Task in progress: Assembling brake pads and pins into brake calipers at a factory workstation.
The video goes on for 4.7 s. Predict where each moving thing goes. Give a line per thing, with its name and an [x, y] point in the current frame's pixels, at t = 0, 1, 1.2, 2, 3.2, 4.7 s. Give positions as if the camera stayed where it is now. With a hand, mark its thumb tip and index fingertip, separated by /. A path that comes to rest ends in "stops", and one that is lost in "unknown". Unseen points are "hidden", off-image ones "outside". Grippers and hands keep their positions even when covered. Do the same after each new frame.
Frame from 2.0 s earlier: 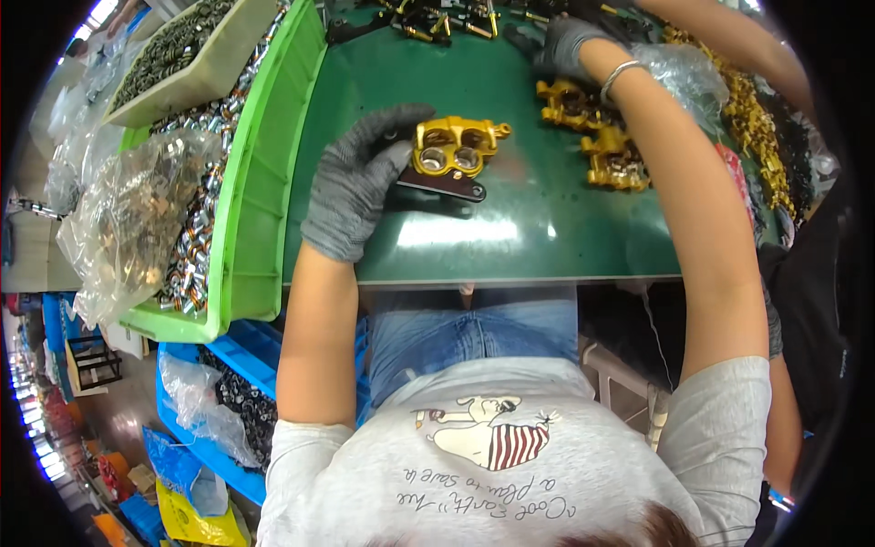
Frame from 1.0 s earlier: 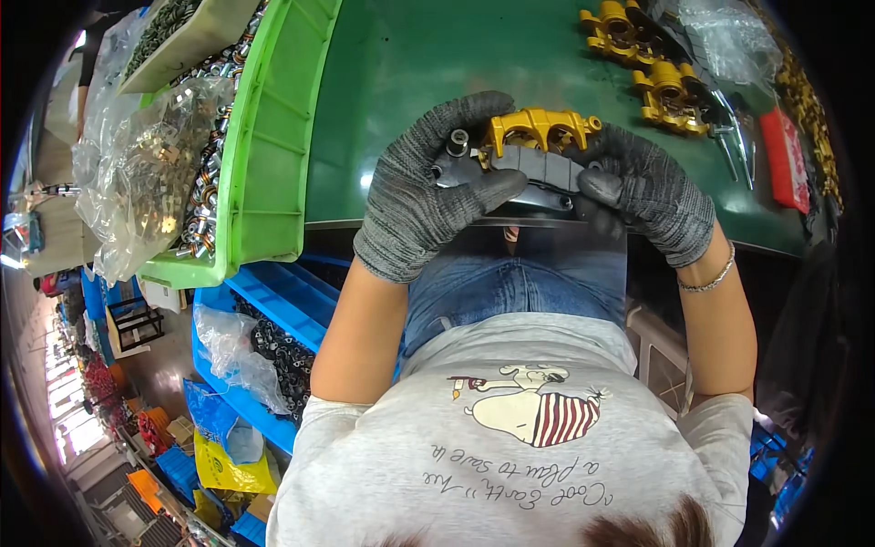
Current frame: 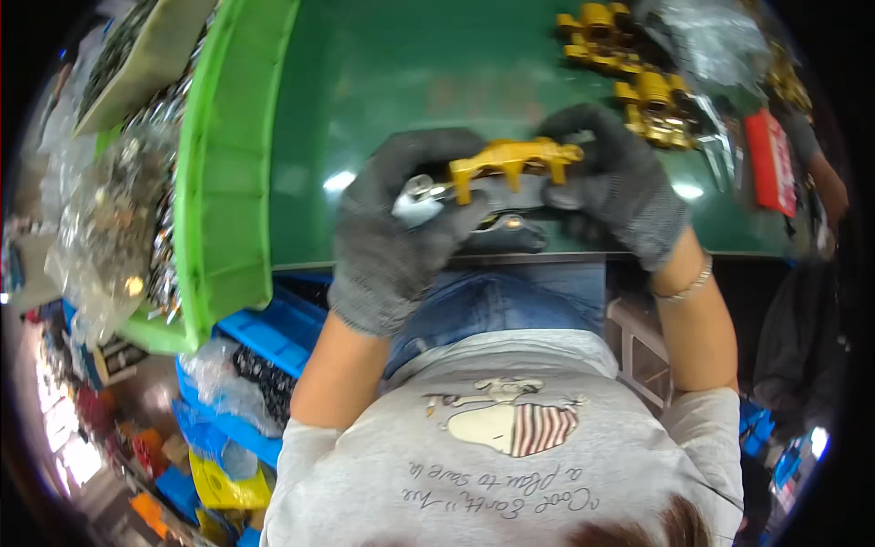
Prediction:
gold brake caliper with black bracket: [511, 164] [491, 164] [487, 164] [490, 168] [497, 174] [496, 161]
grooved dark brake pad: [509, 191] [496, 187] [490, 185] [497, 188] [501, 194] [497, 183]
left hand: [493, 212]/[478, 148] [444, 199]/[435, 143] [439, 198]/[431, 144] [437, 204]/[438, 156] [439, 215]/[443, 166] [447, 191]/[443, 139]
right hand: [537, 190]/[545, 143] [699, 85]/[710, 79] [716, 79]/[718, 84] outside outside [512, 102]/[509, 68]

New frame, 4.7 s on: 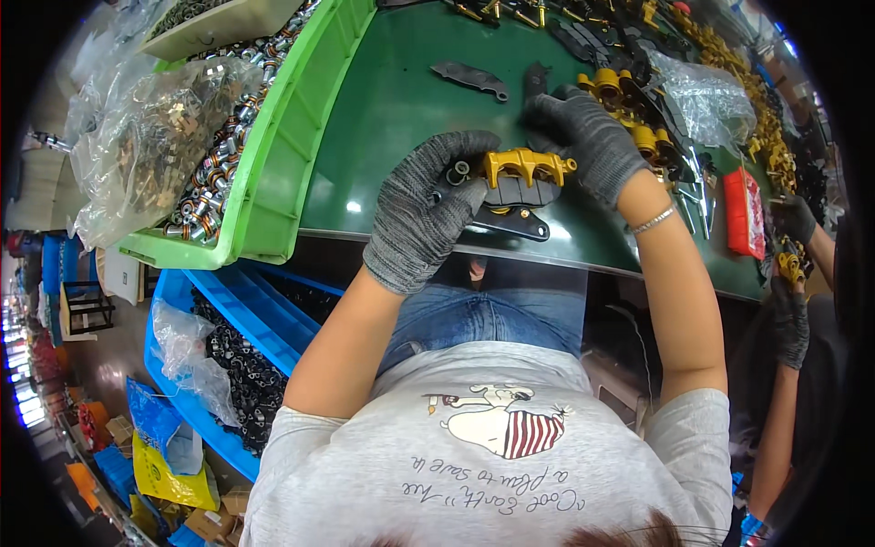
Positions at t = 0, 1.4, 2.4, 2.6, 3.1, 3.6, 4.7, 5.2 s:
gold brake caliper with black bracket: [524, 172] [525, 166] [524, 178] [522, 175] [547, 176] [540, 177] [548, 261] [549, 273]
long gray brake pad: [536, 90] [516, 206] [516, 201] [518, 200] [530, 198] [526, 190] [525, 213] [529, 223]
left hand: [482, 189]/[485, 149] [492, 197]/[496, 149] [513, 229]/[496, 156] [526, 220]/[521, 143] [555, 226]/[540, 155] [545, 213]/[553, 142] [539, 239]/[524, 164] [539, 247]/[530, 174]
right hand: [534, 139]/[537, 112] [572, 236]/[571, 214] [564, 211]/[571, 179] [563, 202]/[571, 176] [554, 190]/[574, 165] [680, 210]/[690, 188] [597, 269]/[608, 251] [590, 272]/[614, 252]

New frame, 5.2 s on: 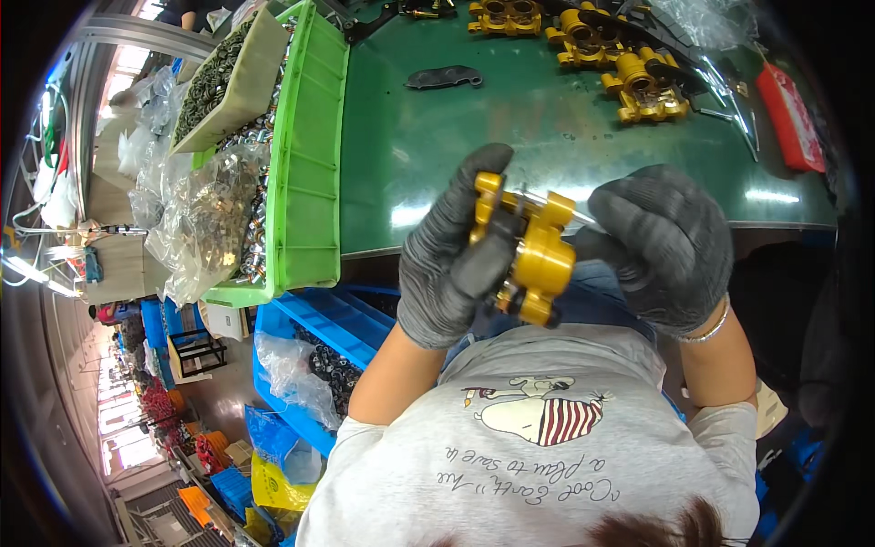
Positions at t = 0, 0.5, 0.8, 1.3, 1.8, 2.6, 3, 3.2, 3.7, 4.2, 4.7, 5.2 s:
gold brake caliper with black bracket: [529, 249] [532, 255] [529, 267] [542, 257] [563, 242] outside outside stops
long gray brake pad: [495, 205] [502, 211] [500, 223] [510, 218] hidden hidden hidden hidden hidden hidden hidden hidden
grooved dark brake pad: [444, 78] [444, 78] [444, 78] [444, 78] [444, 78] [444, 78] [444, 78] [444, 78] [445, 81] [535, 153] [521, 186] [534, 178]
silver steel pin: [558, 209] [554, 216] [548, 226] [552, 224] [560, 203] hidden hidden hidden hidden hidden hidden hidden
gold brake caliper with black bracket: [506, 16] [506, 16] [506, 16] [506, 16] [506, 16] [506, 16] [501, 17] outside [442, 178] [470, 173] [510, 161] [516, 155]
left hand: [503, 227]/[489, 155] [509, 241]/[494, 154] [493, 262]/[484, 167] [522, 248]/[516, 161] [547, 209]/[552, 169] [416, 81]/[409, 58] [424, 69]/[419, 51] [455, 88]/[438, 58] [435, 191]/[417, 159] [457, 194]/[448, 141] [502, 197]/[476, 149] [505, 188]/[481, 151]
right hand: [583, 237]/[599, 208] [577, 252]/[597, 223] [564, 260]/[583, 235] [572, 235]/[599, 226] [584, 221]/[570, 228] unknown

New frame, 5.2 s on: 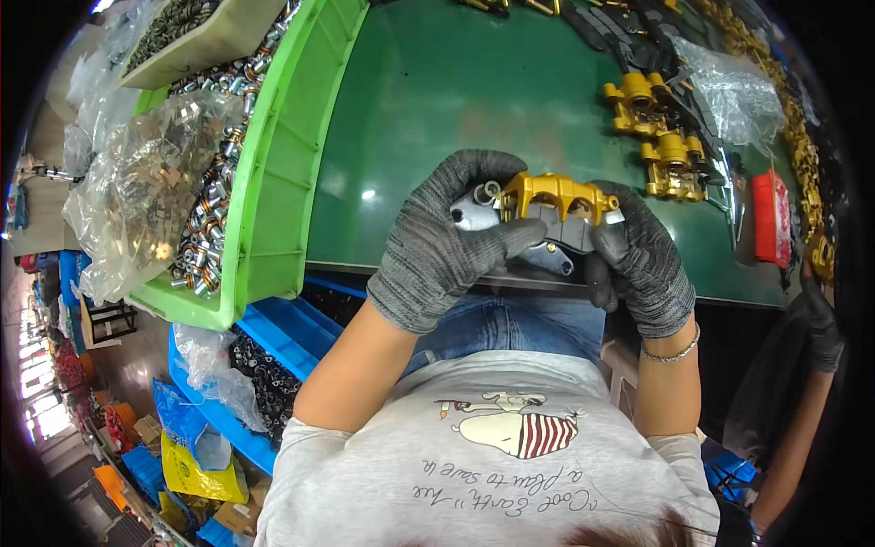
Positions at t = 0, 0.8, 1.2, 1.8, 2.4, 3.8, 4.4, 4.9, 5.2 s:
grooved dark brake pad: [561, 227] [547, 214] [531, 198] [543, 207] [536, 227] [527, 234] [517, 236] [516, 233] [516, 243]
gold brake caliper with black bracket: [556, 202] [547, 191] [534, 174] [547, 180] [537, 197] [529, 206] [522, 210] [522, 206] [520, 215]
clear plastic bag of pins: [730, 94] [730, 94] [730, 94] [730, 94] [730, 94] [730, 94] [705, 102] [719, 95] [717, 94]
left hand: [541, 237]/[515, 181] [533, 217]/[510, 163] [507, 198]/[481, 156] [495, 210]/[487, 164] [487, 219]/[484, 183] [479, 214]/[473, 183] [483, 218]/[465, 190] [480, 212]/[462, 185] [464, 183]/[452, 163]
right hand: [600, 227]/[588, 201] [569, 227]/[564, 178] [660, 73]/[647, 46] [619, 26]/[618, 10] [656, 32]/[648, 24] [668, 78]/[645, 62] [686, 50]/[693, 48] [718, 38]/[706, 32] outside

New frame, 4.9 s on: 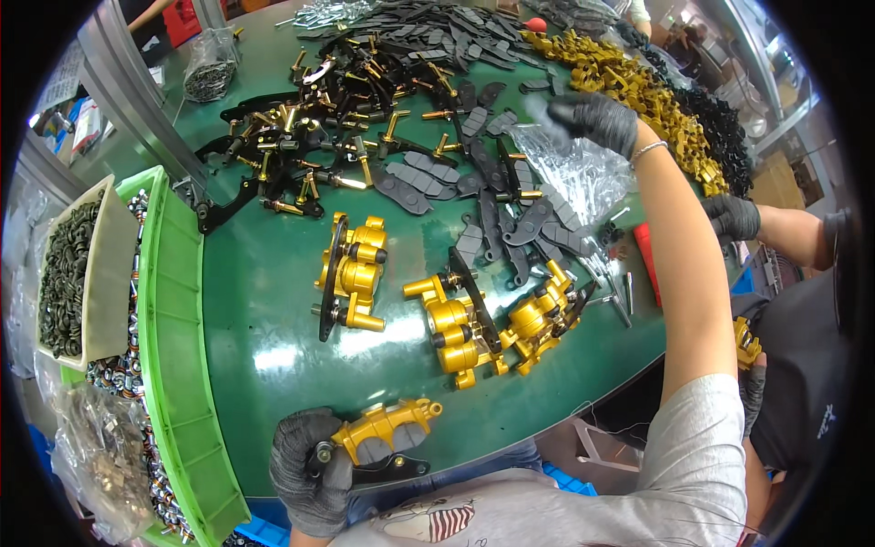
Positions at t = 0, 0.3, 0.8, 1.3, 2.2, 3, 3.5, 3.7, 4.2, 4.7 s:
grooved dark brake pad: [391, 442] [392, 448] [392, 454] [391, 460] [391, 452] [399, 433] hidden hidden hidden hidden
long gray brake pad: hidden hidden hidden hidden hidden [308, 303] [394, 462] [388, 456] [394, 452] [386, 446]
left hand: [348, 451]/[328, 428] [329, 426]/[314, 407] [333, 412]/[318, 396] [337, 418]/[322, 402] [343, 403]/[331, 388] [355, 442]/[335, 413] [382, 471]/[345, 421] [394, 473]/[353, 424] [378, 464]/[342, 420] [399, 468]/[362, 415]
right hand: [561, 92]/[547, 88] [469, 72]/[470, 49] [452, 76]/[438, 54] [478, 78]/[472, 60] [483, 64]/[485, 64] [317, 334]/[301, 286] [442, 477]/[428, 437] [424, 478]/[414, 440] [437, 459]/[440, 412] [437, 434]/[440, 404]

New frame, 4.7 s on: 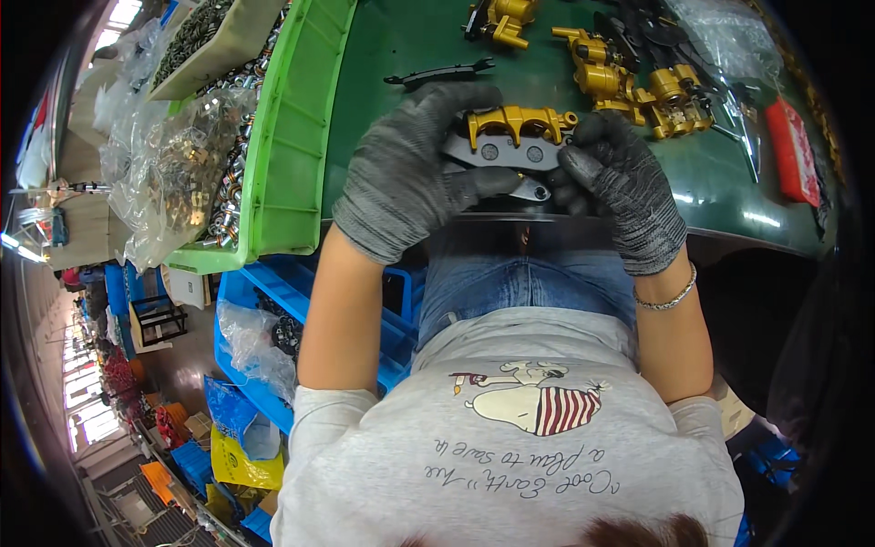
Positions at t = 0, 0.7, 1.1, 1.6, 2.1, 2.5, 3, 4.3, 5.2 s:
gold brake caliper with black bracket: [517, 127] [524, 142] [517, 141] [522, 142] [512, 148] [502, 154] [545, 199] [524, 205] outside
long gray brake pad: [509, 152] [518, 157] [517, 158] [518, 164] [508, 155] [498, 146] [529, 166] [493, 165] hidden
silver steel pin: hidden hidden hidden [581, 168] [590, 163] [598, 158] [603, 176] [519, 160] hidden
left hand: [517, 177]/[495, 99] [545, 185]/[525, 114] [541, 179]/[515, 112] [530, 185]/[523, 114] [533, 169]/[518, 111] [530, 178]/[494, 98] [542, 214]/[500, 124] [524, 183]/[518, 145] [446, 102]/[445, 62]
right hand: [567, 149]/[574, 134] [698, 132]/[707, 117] [729, 149]/[732, 139] [550, 155]/[552, 128] [541, 117]/[530, 88] [629, 162]/[643, 122] [620, 171]/[624, 138] [561, 203]/[548, 175] outside

